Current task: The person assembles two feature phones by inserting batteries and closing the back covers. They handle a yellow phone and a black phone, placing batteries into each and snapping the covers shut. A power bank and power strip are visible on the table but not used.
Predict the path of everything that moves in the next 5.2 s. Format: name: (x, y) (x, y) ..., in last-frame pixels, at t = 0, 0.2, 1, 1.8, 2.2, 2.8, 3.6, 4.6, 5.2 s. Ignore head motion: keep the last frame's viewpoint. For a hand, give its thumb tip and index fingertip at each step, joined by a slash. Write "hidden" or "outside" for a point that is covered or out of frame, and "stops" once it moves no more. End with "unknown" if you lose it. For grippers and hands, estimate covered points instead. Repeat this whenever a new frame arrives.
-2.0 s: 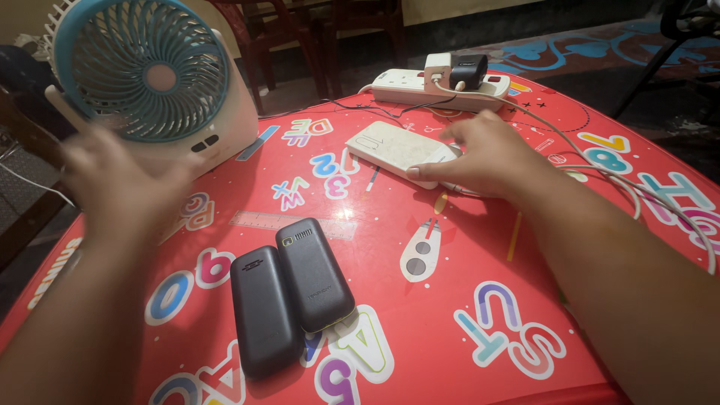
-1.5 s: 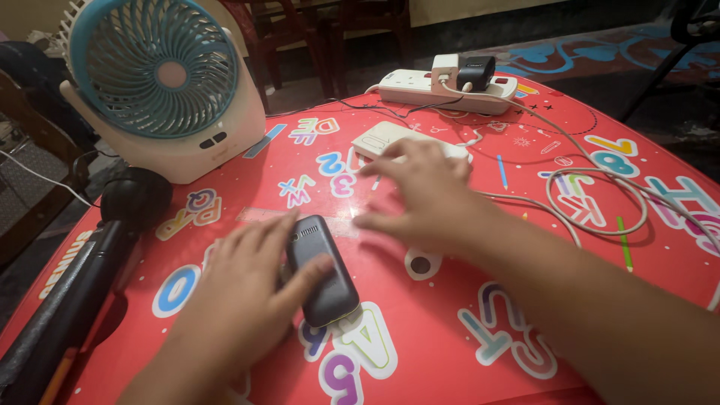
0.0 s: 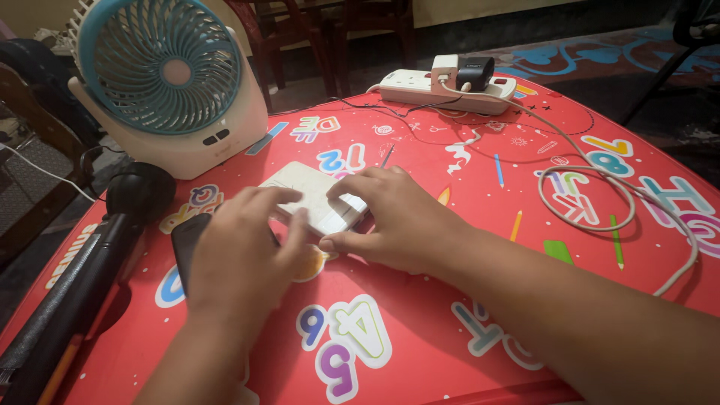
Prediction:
white power bank: (313, 196) (311, 191) (316, 192) (309, 187) (313, 193) (319, 188) (392, 168) (470, 160) (470, 160)
plain black feature phone: (189, 247) (189, 247) (189, 247) (189, 247) (189, 247) (211, 222) (307, 213) (312, 228) (312, 228)
black feature phone with yellow trim: hidden (234, 214) (230, 204) (230, 204) (230, 204) (265, 212) (357, 199) (357, 210) (357, 210)
large black flashlight: (99, 270) (99, 270) (99, 270) (99, 270) (99, 270) (99, 270) (99, 270) (99, 270) (119, 251)
left hand: (303, 214)/(294, 199) (326, 219)/(317, 212) (330, 221)/(318, 209) (330, 222)/(314, 204) (308, 213)/(289, 204) (300, 221)/(269, 189) (411, 233)/(362, 178) (168, 266)/(131, 234) (119, 279)/(89, 261)
right hand: (329, 252)/(335, 199) (336, 249)/(335, 215) (519, 40)/(521, 36) (491, 87)/(479, 84) (497, 65)/(499, 48) (336, 248)/(318, 192) (396, 212)/(416, 168) (390, 303)/(377, 211) (372, 308)/(369, 262)

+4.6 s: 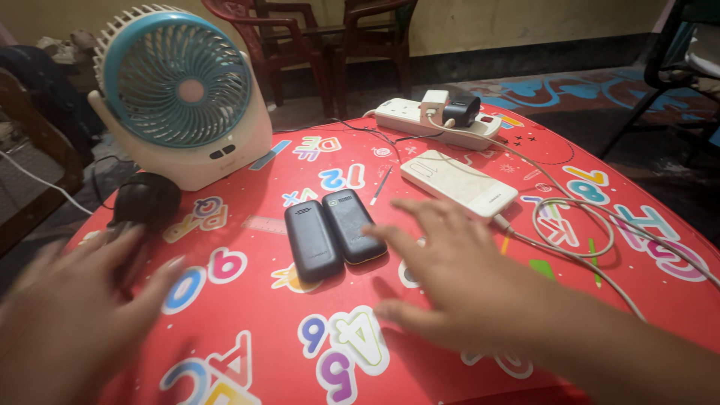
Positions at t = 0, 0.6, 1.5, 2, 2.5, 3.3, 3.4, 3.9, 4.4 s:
large black flashlight: (135, 225) (123, 258) (113, 269) (113, 269) (113, 269) (116, 266) (115, 257) (197, 266) (181, 283)
left hand: (171, 274)/(137, 242) (119, 286)/(90, 267) (340, 277)/(333, 232) (323, 251)/(300, 216) (236, 214)/(208, 185) (160, 236)/(132, 251) (155, 223)/(137, 245) (164, 205)/(208, 203) (175, 229)/(196, 240)
right hand: (384, 314)/(374, 229) (367, 318)/(365, 276) (328, 264)/(331, 210) (338, 248)/(348, 200) (337, 230)/(340, 195) (338, 217)/(342, 195) stops

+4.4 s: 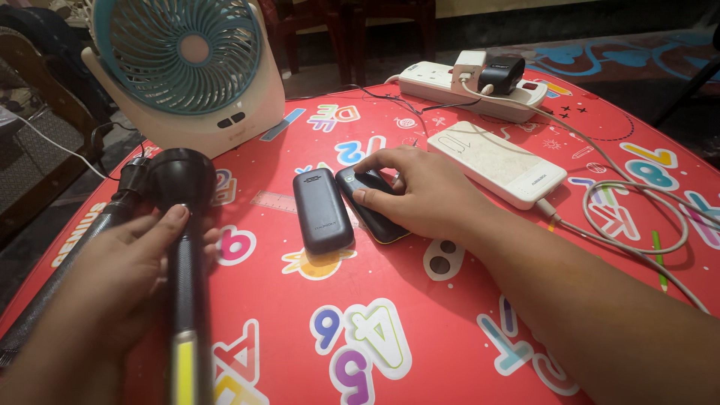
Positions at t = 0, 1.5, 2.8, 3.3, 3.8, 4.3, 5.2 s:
large black flashlight: (186, 264) (122, 244) stops
left hand: (177, 206)/(201, 218) (160, 135)/(151, 126) (91, 172)/(91, 156) (76, 169)/(80, 159) (72, 168)/(82, 166) (68, 179)/(67, 176) (333, 178)/(297, 126)
right hand: (360, 195)/(362, 172) (360, 191)/(363, 172) (368, 183)/(368, 170) (367, 182)/(368, 171) (369, 183)/(369, 172) (369, 184)/(369, 172) (364, 188)/(375, 157)

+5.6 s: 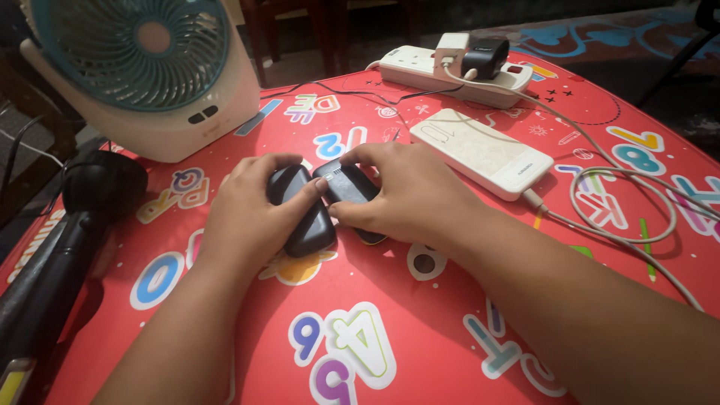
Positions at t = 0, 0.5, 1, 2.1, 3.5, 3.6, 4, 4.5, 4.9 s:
black feature phone with yellow trim: (351, 194) (358, 161) (324, 175) (286, 156) (235, 182) (210, 187) (162, 179) (192, 190) (200, 185)
left hand: (321, 188)/(295, 163) (317, 177)/(281, 139) (297, 160)/(280, 132) (277, 143)/(260, 133) (214, 134)/(246, 140) (186, 137)/(223, 147) (120, 126)/(165, 134) (141, 140)/(183, 142) (153, 145)/(209, 151)
right hand: (336, 213)/(345, 169) (355, 151)/(350, 122) (334, 159)/(303, 133) (318, 163)/(311, 150) (258, 246)/(230, 185) (248, 264)/(215, 203) (177, 220)/(160, 185) (209, 222)/(210, 211) (212, 224)/(217, 196)

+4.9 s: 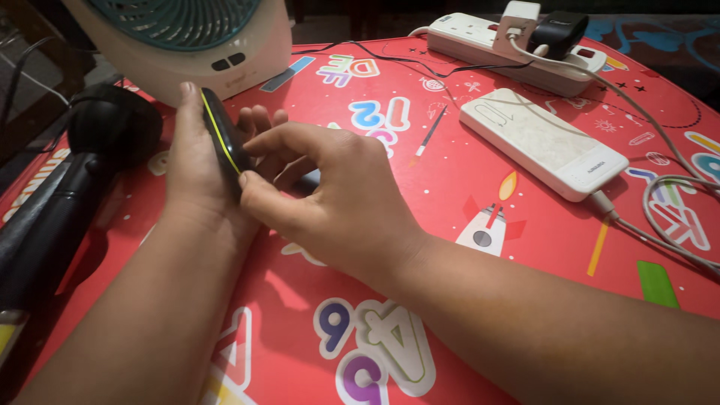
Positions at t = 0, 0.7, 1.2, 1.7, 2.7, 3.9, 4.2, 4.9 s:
black feature phone with yellow trim: (227, 137) (238, 107) (270, 105) (250, 108) (251, 109) (228, 104) (247, 118) (262, 89)
left hand: (175, 85)/(236, 101) (180, 106)/(179, 32) (237, 95)/(243, 53) (233, 89)/(218, 57) (249, 101)/(205, 65) (218, 70)/(209, 61) (222, 90)/(254, 105) (261, 91)/(260, 72)
right hand: (243, 182)/(249, 151) (287, 145)/(279, 112) (305, 110)/(271, 139) (277, 137)/(261, 104) (283, 140)/(274, 125) (282, 181)/(264, 152) (284, 158)/(274, 156) (285, 172)/(287, 170)

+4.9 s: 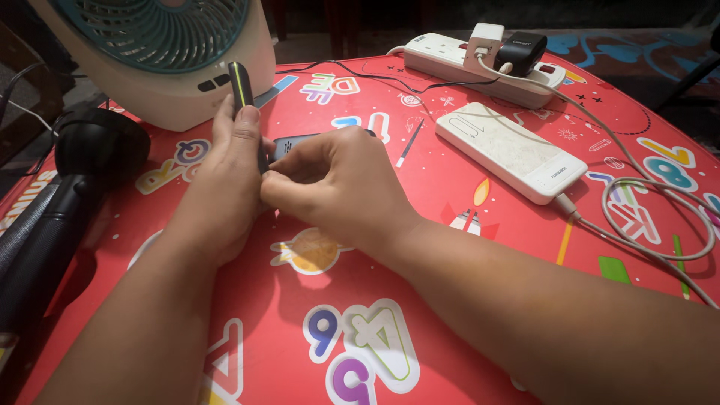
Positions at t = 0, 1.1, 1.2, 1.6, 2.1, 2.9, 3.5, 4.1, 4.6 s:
black feature phone with yellow trim: (246, 107) (265, 107) (264, 108) (263, 111) (259, 118) (271, 123) (281, 130) (263, 132) (279, 130)
left hand: (245, 109)/(244, 90) (265, 117)/(256, 90) (274, 126)/(250, 88) (278, 127)/(243, 86) (262, 119)/(258, 82) (278, 128)/(265, 92) (291, 145)/(269, 94) (260, 125)/(285, 94) (284, 138)/(274, 92)
right hand: (270, 187)/(273, 184) (268, 177)/(272, 167) (269, 175)/(277, 174) (273, 174)/(273, 175) (269, 159)/(259, 146) (279, 152)/(269, 158) (282, 161)/(272, 171) (271, 151)/(263, 163) (282, 155)/(274, 173)

